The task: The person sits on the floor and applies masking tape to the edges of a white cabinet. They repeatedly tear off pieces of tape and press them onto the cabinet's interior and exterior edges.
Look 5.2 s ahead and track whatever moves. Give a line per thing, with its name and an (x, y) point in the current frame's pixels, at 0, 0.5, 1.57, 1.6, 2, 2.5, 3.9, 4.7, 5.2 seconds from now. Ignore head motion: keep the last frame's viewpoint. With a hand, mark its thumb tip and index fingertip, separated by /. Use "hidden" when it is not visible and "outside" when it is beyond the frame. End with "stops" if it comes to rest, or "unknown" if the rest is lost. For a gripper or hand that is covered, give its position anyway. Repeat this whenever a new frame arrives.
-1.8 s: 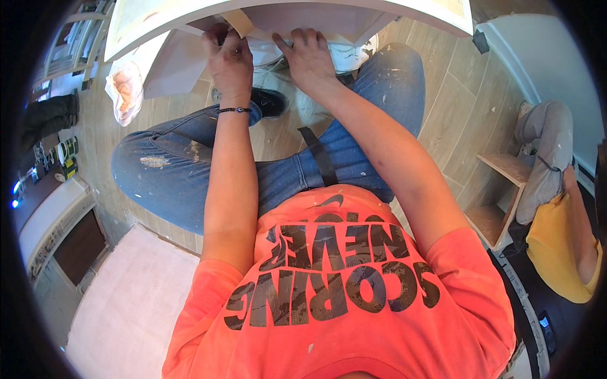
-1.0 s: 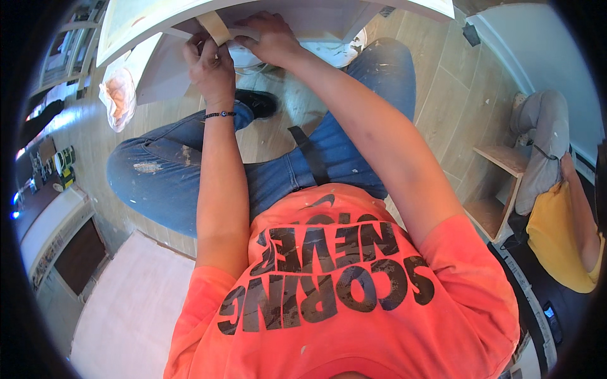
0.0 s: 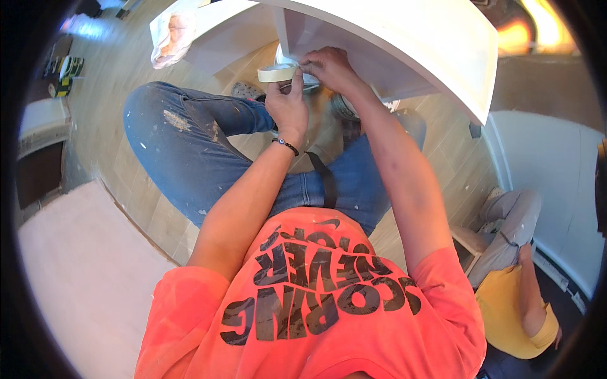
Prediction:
masking tape roll: (277, 73) hidden hidden hidden outside (223, 1) stops
left hand: (298, 72)/(292, 76) (281, 70)/(281, 59) (271, 65)/(273, 70) (265, 58)/(265, 63) outside (291, 57)/(289, 55) (304, 58)/(299, 59) (294, 64)/(286, 51) (291, 74)/(285, 59)
right hand: (302, 70)/(303, 63) (297, 71)/(298, 65) (301, 67)/(304, 63) (303, 65)/(306, 61) (305, 58)/(303, 51) (310, 55)/(309, 47) (325, 62)/(320, 45) (315, 62)/(317, 56) (316, 61)/(318, 55)

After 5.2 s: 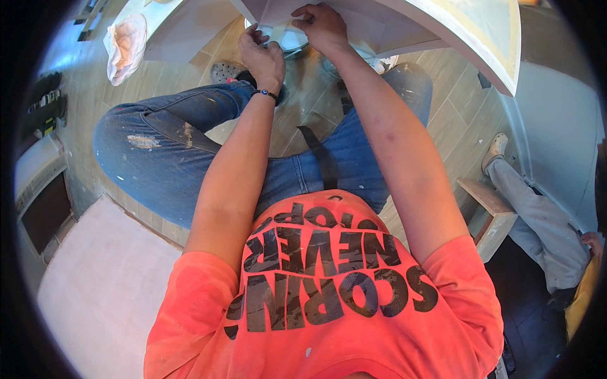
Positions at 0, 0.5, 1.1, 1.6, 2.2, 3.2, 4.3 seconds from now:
left hand: (267, 43)/(256, 28) (263, 39)/(261, 27) (279, 26)/(271, 24) (272, 22)/(265, 26) stops

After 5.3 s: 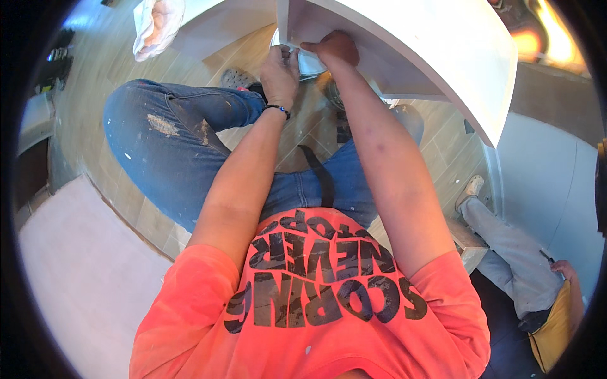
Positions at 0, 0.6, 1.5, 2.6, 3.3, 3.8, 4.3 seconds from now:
left hand: (297, 52)/(289, 50) (297, 59)/(295, 53) (298, 59)/(297, 48) (299, 55)/(294, 38) (221, 16)/(217, 18) outside outside
right hand: (303, 47)/(327, 43) (304, 45)/(327, 40) (302, 46)/(323, 41) (307, 44)/(319, 45) (310, 48)/(320, 44) (308, 56)/(312, 41) (295, 65)/(292, 41)

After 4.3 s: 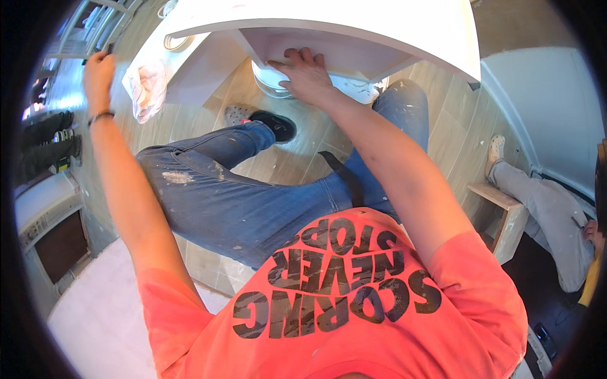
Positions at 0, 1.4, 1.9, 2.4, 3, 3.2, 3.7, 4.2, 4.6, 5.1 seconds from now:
small dark cutter blade: (98, 56) (268, 77) (265, 70) stops
left hand: (109, 58)/(107, 55) (269, 74)/(264, 74) stops

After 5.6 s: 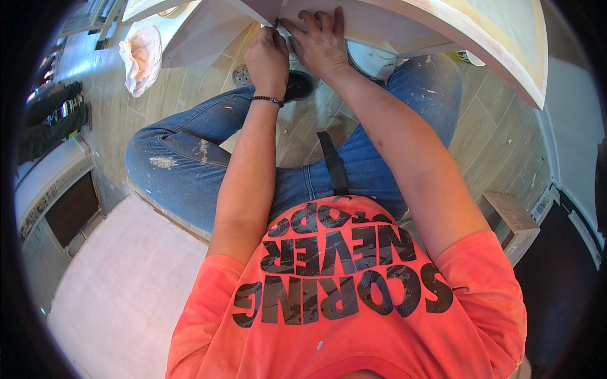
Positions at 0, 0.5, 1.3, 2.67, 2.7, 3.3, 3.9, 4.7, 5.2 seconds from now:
left hand: (280, 34)/(275, 31) (280, 36)/(274, 34) (276, 44)/(272, 44) (279, 35)/(273, 34) (279, 36)/(273, 35) (279, 33)/(273, 32) (279, 33)/(274, 32) (278, 37)/(273, 38) (279, 41)/(274, 42)

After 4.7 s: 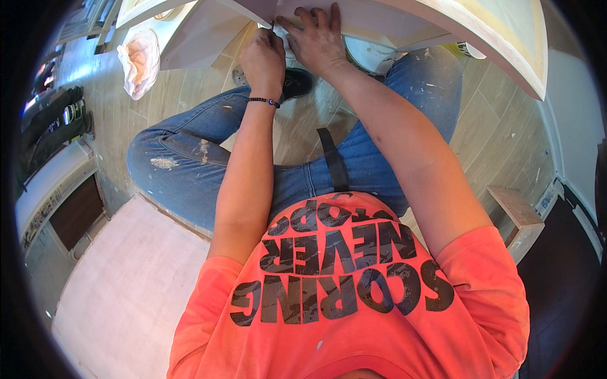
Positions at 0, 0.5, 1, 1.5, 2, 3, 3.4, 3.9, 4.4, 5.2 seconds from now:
small dark cutter blade: (272, 27) (272, 30) (169, 36) (155, 26) stops
left hand: (276, 35)/(272, 35) (277, 39)/(272, 40) (170, 43)/(164, 46) (226, 29)/(221, 30) (272, 38)/(267, 41) (275, 33)/(273, 36) (274, 31)/(272, 30) (283, 27)/(282, 19) (286, 32)/(285, 28) (278, 23)/(275, 16)
right hand: (292, 40)/(283, 13) (293, 35)/(286, 16) (296, 36)/(285, 17) (297, 40)/(289, 21) (286, 19)/(289, 16) (287, 16)/(289, 12) (292, 14)/(294, 11) (295, 17)/(297, 17) (301, 27)/(295, 17) (297, 40)/(284, 25)

